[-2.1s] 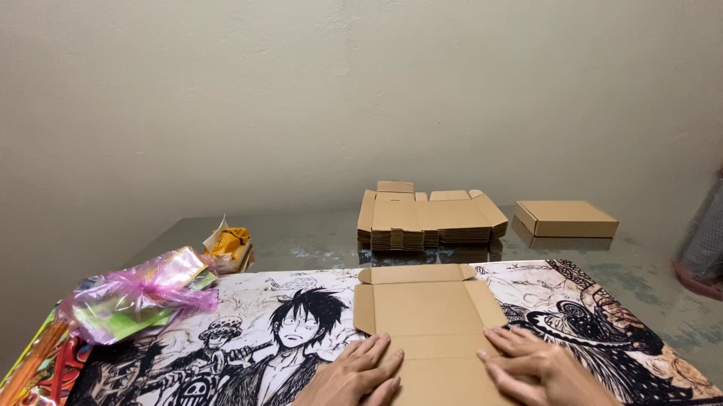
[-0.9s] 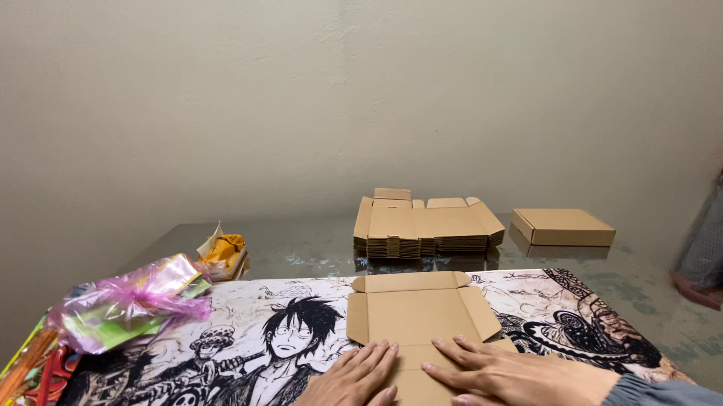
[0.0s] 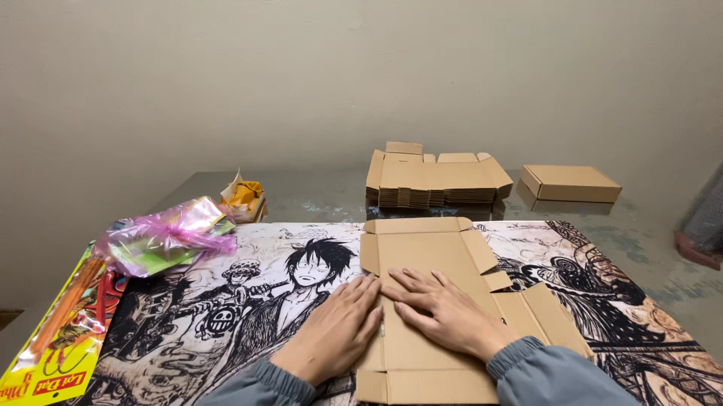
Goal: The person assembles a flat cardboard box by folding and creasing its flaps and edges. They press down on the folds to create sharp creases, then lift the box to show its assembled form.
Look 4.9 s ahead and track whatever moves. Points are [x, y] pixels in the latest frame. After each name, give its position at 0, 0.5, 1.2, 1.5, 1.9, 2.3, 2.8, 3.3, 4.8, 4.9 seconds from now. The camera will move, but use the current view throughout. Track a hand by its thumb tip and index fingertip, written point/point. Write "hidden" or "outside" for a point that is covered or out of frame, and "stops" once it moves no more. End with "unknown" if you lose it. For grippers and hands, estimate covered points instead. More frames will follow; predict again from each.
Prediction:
left hand: [384, 311]/[380, 279] [370, 311]/[374, 278] [348, 318]/[371, 279] [360, 303]/[366, 269] [371, 286]/[364, 267] [380, 300]/[368, 271] [390, 314]/[370, 273] [390, 314]/[372, 275] [394, 323]/[376, 280] [393, 323]/[377, 280]
right hand: [398, 310]/[378, 287] [381, 313]/[371, 284] [377, 347]/[367, 300] [373, 352]/[363, 306] [361, 351]/[355, 310] [363, 349]/[355, 308] [360, 353]/[358, 305] [364, 359]/[357, 308] [385, 374]/[380, 296] [386, 374]/[380, 294]

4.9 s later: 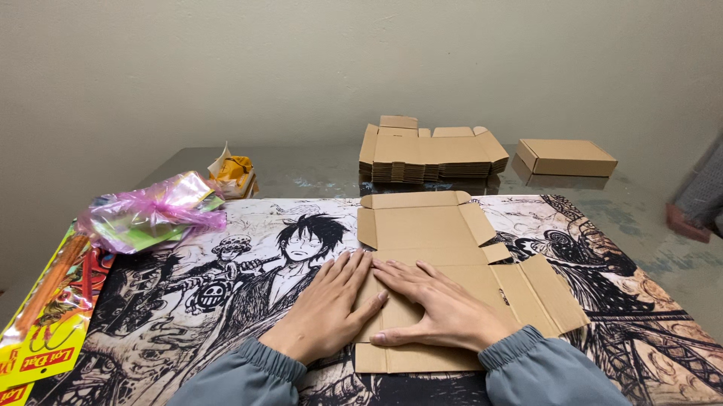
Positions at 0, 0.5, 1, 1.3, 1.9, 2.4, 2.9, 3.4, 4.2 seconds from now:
right hand: [379, 344]/[374, 267] [377, 341]/[373, 265] [377, 340]/[372, 264] [377, 341]/[373, 263] [375, 328]/[373, 263] [375, 327]/[373, 261] [376, 322]/[377, 264] [384, 327]/[383, 266] [401, 332]/[405, 262]

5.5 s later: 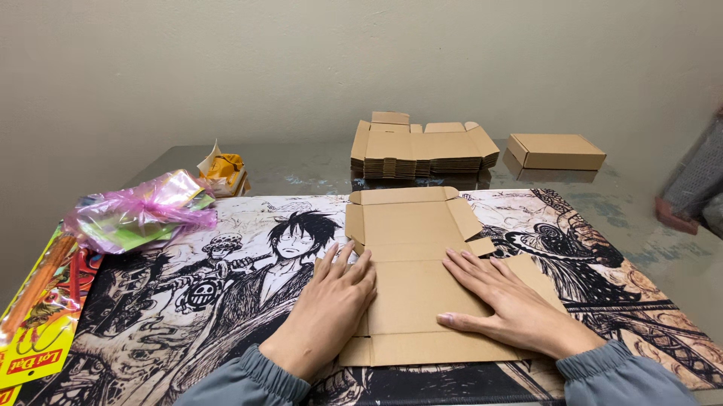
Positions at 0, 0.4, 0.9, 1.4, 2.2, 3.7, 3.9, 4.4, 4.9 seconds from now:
left hand: [372, 292]/[374, 266] [366, 288]/[371, 266] [389, 304]/[376, 263] [389, 303]/[375, 263] [389, 303]/[375, 263] [389, 304]/[377, 263] [386, 298]/[377, 264] [397, 294]/[375, 247] [402, 308]/[382, 256]
right hand: [443, 323]/[441, 257] [436, 323]/[437, 257] [492, 312]/[480, 259] [509, 291]/[493, 256] [487, 288]/[497, 262] [423, 327]/[437, 262] [407, 329]/[419, 266] [370, 332]/[379, 265] [361, 350]/[357, 277]

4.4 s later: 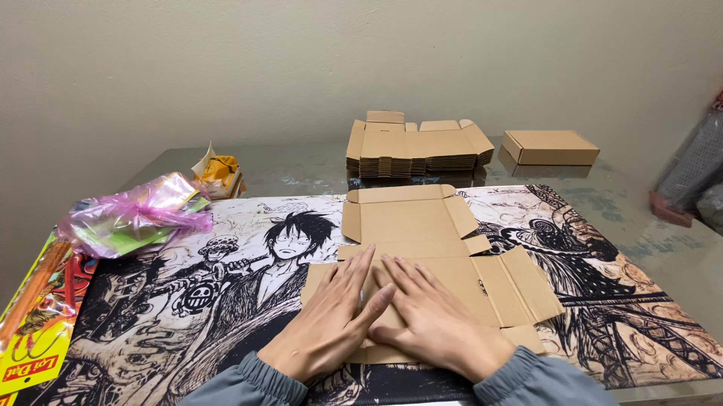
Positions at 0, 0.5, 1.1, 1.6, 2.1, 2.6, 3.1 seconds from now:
left hand: [393, 292]/[372, 246] [399, 306]/[378, 254] [406, 324]/[378, 259] [405, 321]/[375, 258] [405, 321]/[377, 260] [405, 318]/[377, 259] [401, 313]/[378, 260]
right hand: [368, 331]/[376, 264] [360, 349]/[355, 276] [407, 352]/[400, 268] [476, 337]/[452, 263] [489, 325]/[460, 269] [461, 324]/[454, 263] [423, 318]/[433, 264]

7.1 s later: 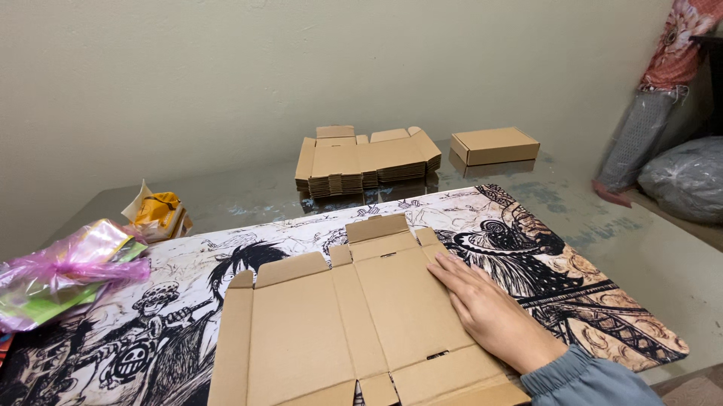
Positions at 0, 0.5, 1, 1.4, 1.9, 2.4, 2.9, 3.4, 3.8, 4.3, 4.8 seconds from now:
flat brown cardboard box blank: [361, 321] [360, 327] [366, 318] [368, 317] [364, 300] stops
right hand: [452, 292]/[429, 265] [449, 294]/[427, 267] [446, 285]/[430, 264] [415, 248]/[424, 243] [401, 241]/[420, 231] [368, 246]/[389, 230] [363, 242]/[385, 226] [354, 248]/[369, 230] [352, 251]/[362, 239] [324, 270]/[330, 260] [321, 270]/[325, 256]

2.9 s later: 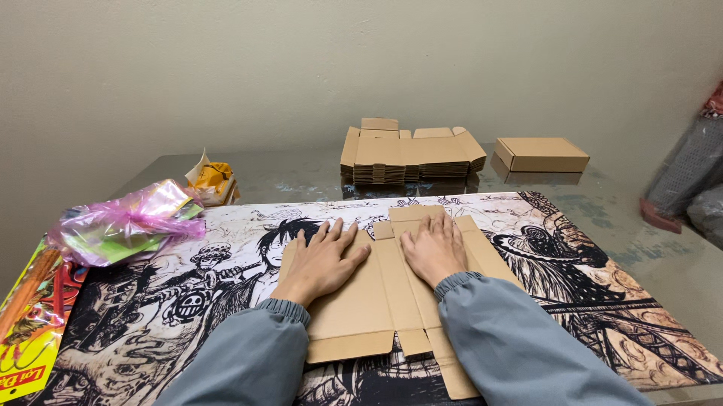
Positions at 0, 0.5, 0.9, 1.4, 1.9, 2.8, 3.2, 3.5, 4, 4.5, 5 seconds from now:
left hand: [368, 246]/[357, 225] [367, 249]/[358, 226] [368, 253]/[359, 229] [367, 250]/[359, 229] [360, 258]/[350, 240] [353, 248]/[344, 237] [350, 286]/[339, 253] [343, 272]/[326, 241] [337, 260]/[325, 238] [341, 265]/[326, 238] [341, 273]/[323, 244]
right hand: [405, 232]/[426, 220] [396, 237]/[410, 222] [395, 239]/[403, 229] [369, 252]/[372, 244] [366, 252]/[367, 240] [355, 261]/[363, 238] [359, 259]/[364, 234] [357, 262]/[364, 234] [324, 310]/[343, 250] [374, 332]/[370, 267] [380, 320]/[376, 269]

